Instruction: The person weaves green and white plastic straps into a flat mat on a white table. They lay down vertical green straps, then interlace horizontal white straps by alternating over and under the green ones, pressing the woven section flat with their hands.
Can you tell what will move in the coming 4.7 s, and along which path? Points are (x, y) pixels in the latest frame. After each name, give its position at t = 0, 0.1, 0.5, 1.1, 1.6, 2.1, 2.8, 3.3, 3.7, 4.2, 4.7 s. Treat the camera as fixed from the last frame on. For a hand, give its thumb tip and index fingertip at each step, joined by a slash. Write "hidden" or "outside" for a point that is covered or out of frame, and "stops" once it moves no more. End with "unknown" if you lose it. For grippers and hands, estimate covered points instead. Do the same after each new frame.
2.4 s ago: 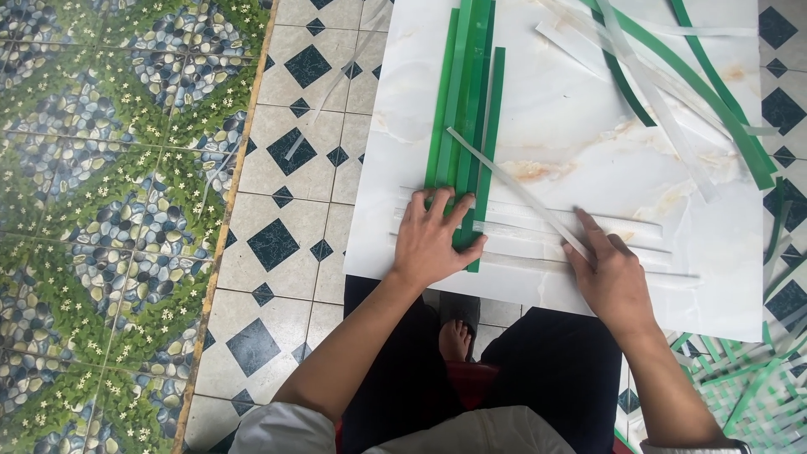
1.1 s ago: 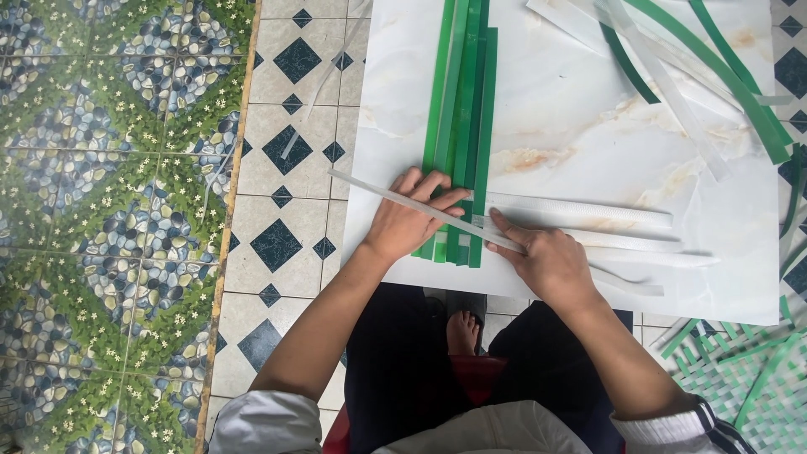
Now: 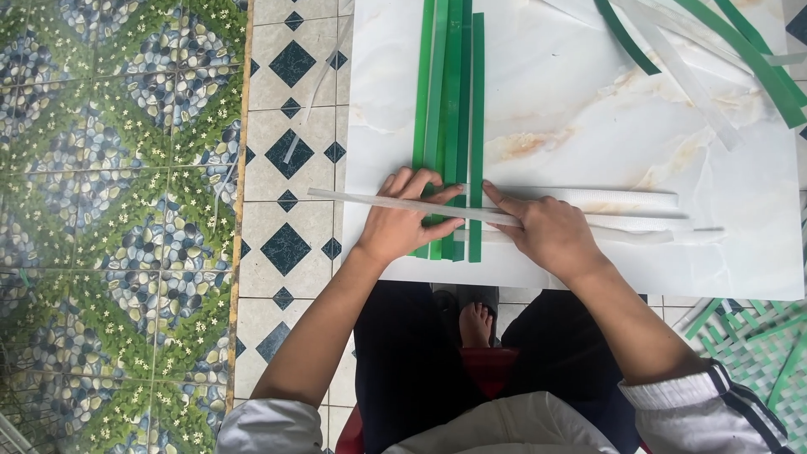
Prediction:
translucent white plastic strap: (492, 217) (493, 217) (493, 220) (615, 177) (663, 196) (649, 210) (642, 183) (656, 150) (656, 179) (640, 140) (612, 134)
left hand: (461, 221)/(463, 191) (455, 213)/(458, 193) (481, 226)/(462, 190) (489, 234)/(472, 190) (489, 235)/(471, 188) (489, 234)/(458, 172) (491, 228)/(476, 177) (488, 227)/(477, 180) stops
right hand: (500, 227)/(489, 196) (499, 226)/(488, 194) (501, 228)/(490, 194) (630, 196)/(631, 190) (691, 221)/(670, 209) (632, 195)/(661, 238) (590, 152)/(613, 171) (584, 124)/(602, 149) (624, 163)/(601, 167) (619, 139)/(586, 136) (542, 121)/(538, 103)

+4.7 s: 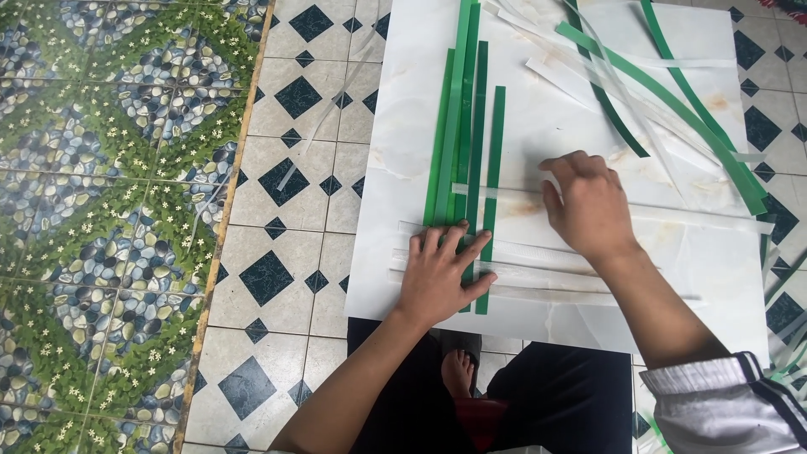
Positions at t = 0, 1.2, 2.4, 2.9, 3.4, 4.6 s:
left hand: (493, 277)/(489, 236) (479, 268)/(461, 218) (456, 188)/(443, 172) (461, 182)/(443, 177) (449, 186)/(441, 181) (433, 194)/(440, 174)
right hand: (550, 187)/(547, 171) (464, 217)/(464, 194) (467, 222)/(468, 197) stops

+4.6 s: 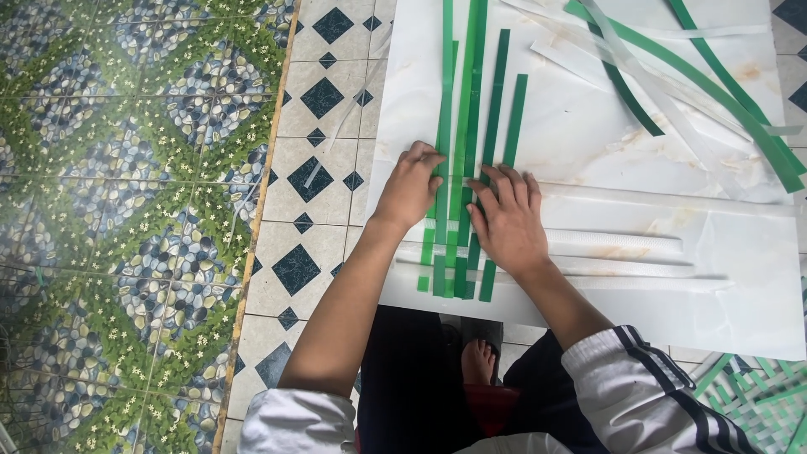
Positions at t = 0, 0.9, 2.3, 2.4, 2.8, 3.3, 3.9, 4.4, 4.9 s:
translucent white plastic strap: (624, 197) (612, 197) (604, 192) (601, 190) (601, 192) (596, 192) (595, 191) (587, 194) (582, 197)
short bright green strap: (431, 212) (436, 177) (431, 158) (431, 159) (429, 162) (429, 158) (430, 166) (423, 172) (421, 172)
left hand: (436, 180)/(443, 160) (444, 185)/(449, 168) (433, 150)/(412, 132) (434, 151)/(417, 134) (431, 147)/(426, 144) (429, 150)/(430, 146) (418, 165)/(426, 151) (425, 268)/(431, 201) (461, 273)/(427, 198)

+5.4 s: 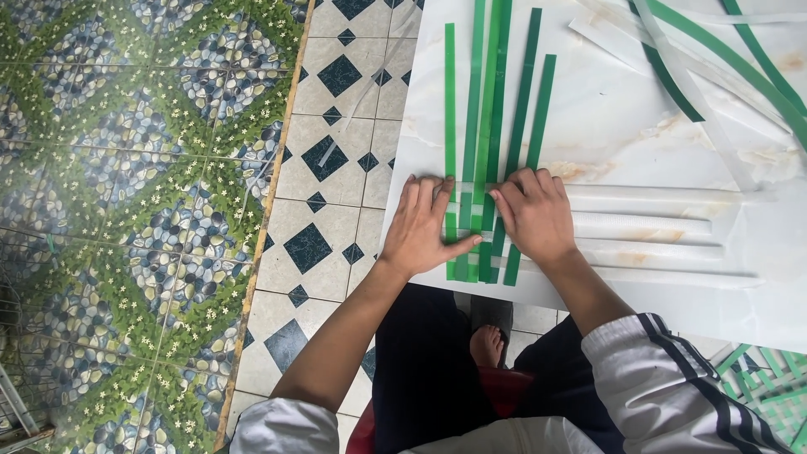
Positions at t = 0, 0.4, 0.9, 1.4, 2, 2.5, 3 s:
left hand: (480, 243)/(451, 181) (485, 247)/(459, 178) (497, 252)/(466, 175) (496, 253)/(468, 173) (495, 252)/(467, 172) (494, 252)/(466, 173) (492, 253)/(459, 164)
right hand: (491, 193)/(505, 196) (492, 186)/(504, 191) (510, 268)/(537, 186) (491, 248)/(511, 188) (499, 241)/(505, 189) (507, 264)/(517, 192) (510, 255)/(530, 184)

